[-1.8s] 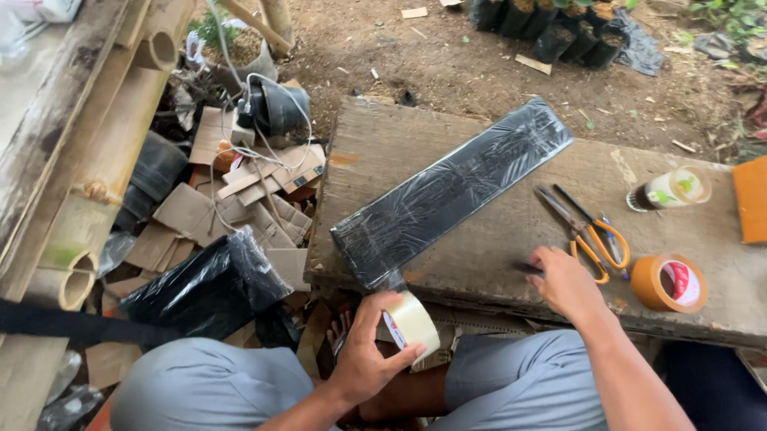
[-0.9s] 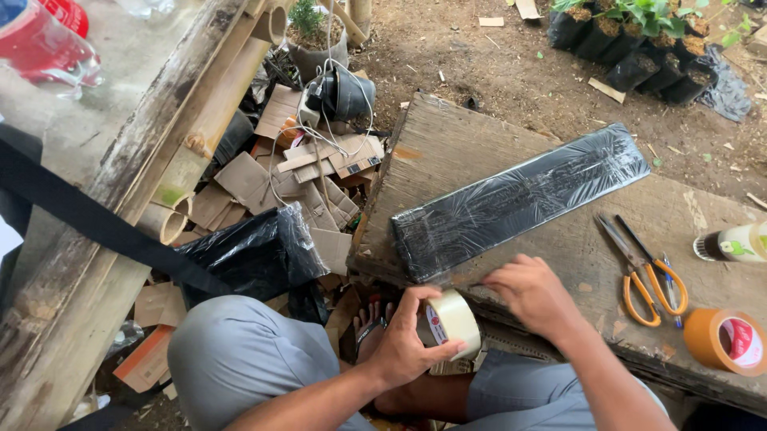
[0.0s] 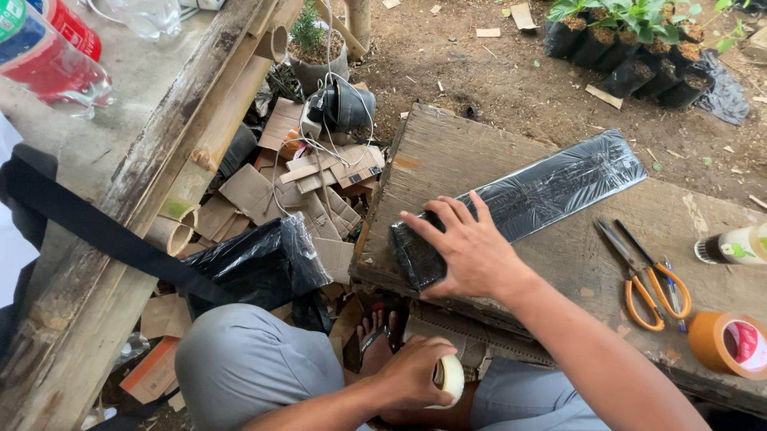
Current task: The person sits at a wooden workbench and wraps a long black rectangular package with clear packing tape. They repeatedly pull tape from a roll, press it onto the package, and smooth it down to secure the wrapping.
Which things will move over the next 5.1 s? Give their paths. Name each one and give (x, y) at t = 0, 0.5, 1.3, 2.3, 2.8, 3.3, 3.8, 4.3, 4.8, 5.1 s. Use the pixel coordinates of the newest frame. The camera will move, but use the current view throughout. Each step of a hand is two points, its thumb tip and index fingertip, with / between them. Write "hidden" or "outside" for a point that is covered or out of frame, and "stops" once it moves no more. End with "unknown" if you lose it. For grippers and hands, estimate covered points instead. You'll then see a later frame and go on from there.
long black plastic-wrapped package: (521, 204) (517, 208) (502, 209) (502, 209) (512, 213) (538, 203) (526, 219) (506, 196) (495, 197) (502, 198)
clear packing tape roll: (447, 381) (454, 387) (470, 282) (457, 277) (455, 285) (455, 289) (465, 283) (441, 217) (455, 274) (455, 279)
left hand: (449, 403)/(452, 352) (453, 407)/(461, 358) (468, 280)/(452, 217) (418, 187)/(412, 172) (411, 230)/(427, 174) (416, 277)/(439, 189) (419, 272)/(426, 179) (412, 278)/(401, 188) (408, 271)/(400, 183) (408, 274)/(424, 191)
right hand: (429, 299)/(407, 214) (466, 274)/(424, 194) (458, 342)/(474, 294) (455, 276)/(451, 290) (452, 282)/(449, 292) (452, 291)/(448, 301) (466, 287)/(457, 291) (458, 230)/(442, 232) (473, 271)/(455, 274) (469, 274)/(454, 279)

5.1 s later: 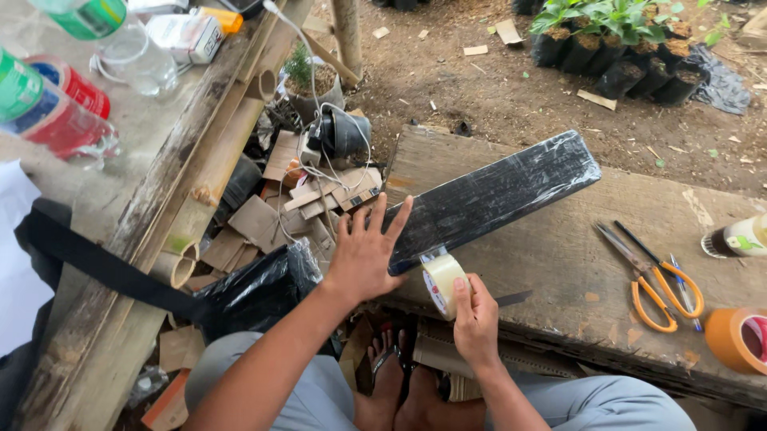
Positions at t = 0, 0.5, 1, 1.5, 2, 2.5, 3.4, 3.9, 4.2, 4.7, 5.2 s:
long black plastic-wrapped package: (479, 200) (487, 202) (473, 214) (471, 190) (470, 190) (461, 183) (491, 231) (498, 216) (485, 184) stops
clear packing tape roll: (446, 285) (449, 286) (421, 230) (437, 243) (435, 266) (436, 270) (436, 270) (464, 267) (431, 191) (456, 257) (448, 259)
left hand: (399, 284)/(406, 200) (412, 276)/(424, 188) (396, 253)/(392, 179) (401, 261)/(380, 184) (395, 258)/(383, 182) (391, 252)/(438, 216) (430, 297)/(422, 204) (413, 264)/(404, 195) (418, 268)/(393, 192) (411, 254)/(391, 188) (463, 186)/(438, 147)
right hand: (460, 278)/(447, 285) (466, 287)/(457, 301) (434, 240)/(422, 247) (455, 236)/(443, 246) (450, 260)/(445, 275) (540, 205)/(546, 210) (603, 168)/(608, 176) (462, 297)/(483, 268) (450, 204)/(438, 203) (474, 242)/(463, 255) (462, 250)/(461, 268)

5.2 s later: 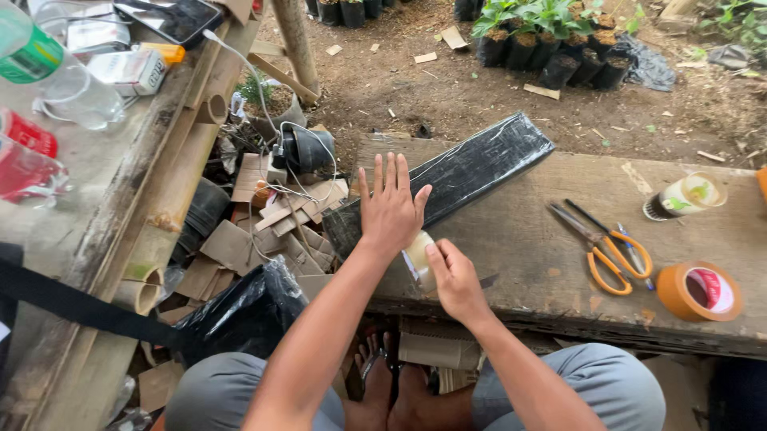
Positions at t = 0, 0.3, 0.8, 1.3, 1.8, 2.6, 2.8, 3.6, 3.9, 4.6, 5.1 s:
clear packing tape roll: (419, 259) (428, 272) (428, 276) (431, 274) (429, 271) (418, 354) (421, 365) (468, 296) (470, 298) (464, 244) (460, 227)
small dark cutter blade: (488, 281) (488, 281) (479, 286) (474, 289) (425, 231) (482, 266) stops
left hand: (422, 187)/(396, 155) (432, 188)/(409, 151) (428, 272)/(412, 248) (432, 274)/(411, 248) (429, 272)/(413, 249) (419, 359)/(432, 332) (425, 378)/(444, 348) (461, 271)/(443, 238) (461, 268)/(429, 229) (423, 160)/(394, 132) (420, 157)/(401, 142)
right hand: (429, 247)/(432, 264) (441, 253)/(432, 267) (453, 264)/(433, 264) (479, 291)/(475, 281) (442, 238)/(432, 234) (402, 250)/(370, 187) (397, 253)/(353, 186) (454, 331)/(456, 289) (467, 332)/(468, 304) (461, 242)/(460, 245) (462, 208)/(457, 224)

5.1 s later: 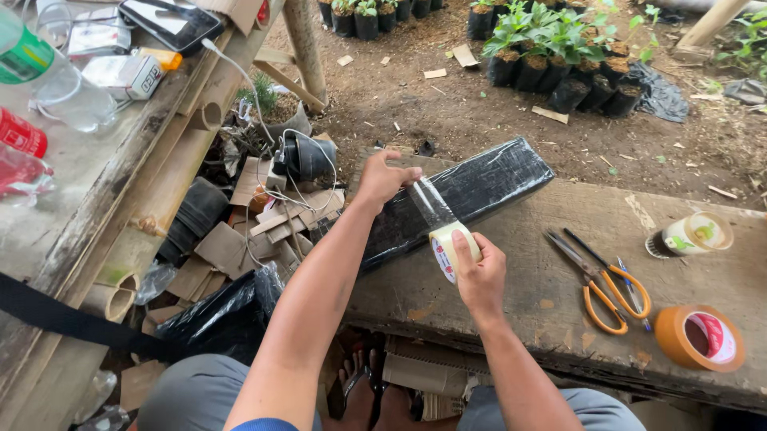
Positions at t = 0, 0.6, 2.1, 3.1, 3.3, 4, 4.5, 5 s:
long black plastic-wrapped package: (441, 201) (445, 203) (433, 231) (435, 227) (435, 235) (436, 222) (435, 226) (436, 230)
clear packing tape roll: (454, 250) (458, 250) (438, 236) (442, 289) (445, 290) (433, 220) (442, 283) (445, 291)
left hand: (419, 173)/(401, 156) (426, 250)/(429, 170) (423, 260)/(390, 195) (402, 275)/(388, 193) (400, 276)/(396, 191) (400, 285)/(397, 208) (396, 280)/(395, 209) (372, 296)/(389, 206)
right hand: (457, 233)/(451, 248) (466, 233)/(456, 252) (453, 241)/(436, 234) (453, 285)/(443, 289) (456, 285)/(446, 288) (446, 233)/(434, 239) (458, 282)/(444, 288) (458, 288)/(447, 296)

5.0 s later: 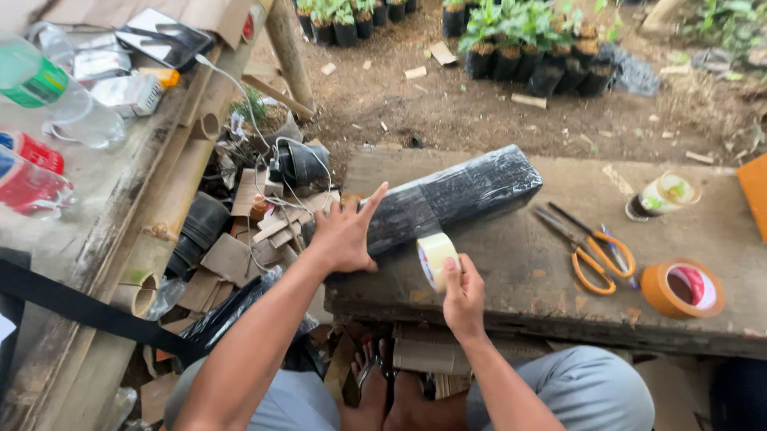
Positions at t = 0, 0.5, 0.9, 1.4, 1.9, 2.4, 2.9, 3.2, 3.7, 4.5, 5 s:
long black plastic-wrapped package: (425, 206) (422, 187) (412, 180) (414, 180) (410, 190) (405, 188) (405, 188) (405, 188) (405, 188) (393, 181) (388, 183)
clear packing tape roll: (439, 261) (408, 184) (418, 206) (423, 230) (428, 245) (431, 246) (431, 245) (430, 246) (426, 243) (397, 341) (307, 368)
small dark cutter blade: (478, 262) (478, 262) (478, 262) (478, 262) (473, 264) (469, 267) (465, 269) (457, 253) (443, 224) (447, 218) (447, 218)
left hand: (371, 273)/(379, 188) (379, 234)/(362, 155) (376, 239)/(356, 163) (378, 230)/(356, 163) (440, 168)/(409, 136) (434, 244)/(418, 215) (432, 245)/(410, 224) (433, 246)/(406, 226) (431, 244)/(420, 219) (409, 352)/(417, 319) (315, 379)/(335, 345)
right hand: (450, 256)/(441, 266) (414, 175)/(409, 187) (422, 192)/(418, 201) (427, 217)/(422, 228) (436, 230)/(435, 243) (460, 229)/(442, 231) (469, 270)/(470, 258) (470, 211)/(461, 202) (449, 219)/(448, 214) (403, 222)/(372, 157) (416, 286)/(398, 250)

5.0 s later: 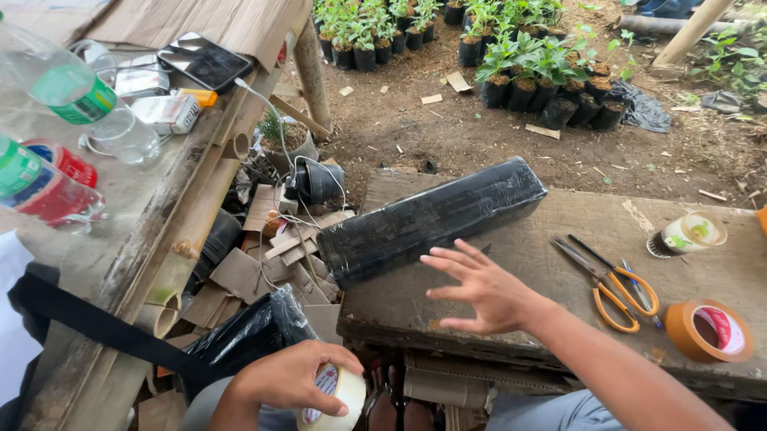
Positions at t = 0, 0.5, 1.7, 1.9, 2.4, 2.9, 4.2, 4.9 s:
long black plastic-wrapped package: (431, 219) (431, 219) (431, 219) (431, 219) (431, 219) (431, 219) (513, 230) (508, 241)
clear packing tape roll: (332, 399) (328, 314) (328, 282) (397, 299) (474, 317) (493, 294) (491, 293) (488, 302)
small dark cutter blade: (484, 250) (495, 289) (497, 301) (516, 303) (565, 309) stops
left hand: (342, 411)/(360, 375) (307, 303)/(313, 257) (304, 274)/(297, 239) (386, 295)/(364, 245) (459, 268)/(447, 246) (453, 208)/(440, 192) (451, 289)/(468, 218) (449, 288)/(473, 215)
right hand: (441, 318)/(424, 280) (487, 260)/(498, 249) (498, 331)/(503, 291) (498, 341)/(514, 284) (477, 364)/(485, 327) (496, 282)/(486, 288) (500, 289)/(490, 305) (496, 299)/(489, 313)

